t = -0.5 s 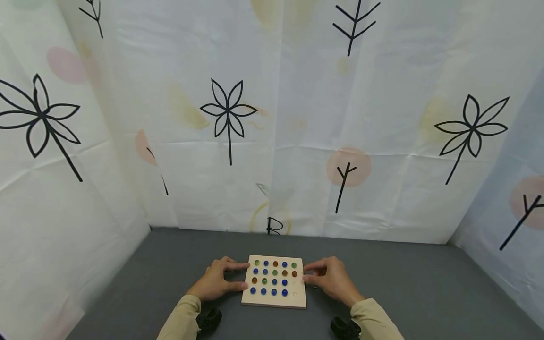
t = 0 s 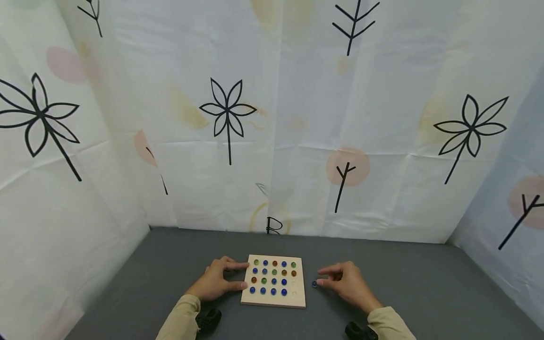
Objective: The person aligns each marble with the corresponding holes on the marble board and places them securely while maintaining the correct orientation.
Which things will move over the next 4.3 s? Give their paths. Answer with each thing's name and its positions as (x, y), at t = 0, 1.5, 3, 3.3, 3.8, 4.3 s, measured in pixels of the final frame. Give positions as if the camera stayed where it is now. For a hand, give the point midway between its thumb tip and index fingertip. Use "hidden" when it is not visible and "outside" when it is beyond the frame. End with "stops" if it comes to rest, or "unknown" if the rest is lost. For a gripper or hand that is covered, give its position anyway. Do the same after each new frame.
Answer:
blue glass marble: hidden (321, 280) (300, 282) (297, 282) stops
right hand: (317, 281) (319, 286) (296, 287) stops

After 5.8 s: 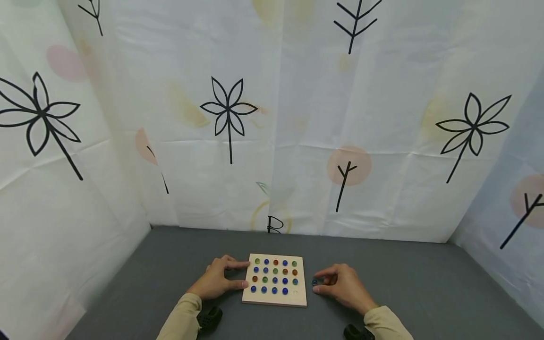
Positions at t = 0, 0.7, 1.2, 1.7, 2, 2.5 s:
blue glass marble: (315, 282) (315, 283) (314, 282) (305, 289) (302, 291) (299, 292)
right hand: (313, 286) (311, 287) (310, 288) (301, 294) (297, 296) (294, 297)

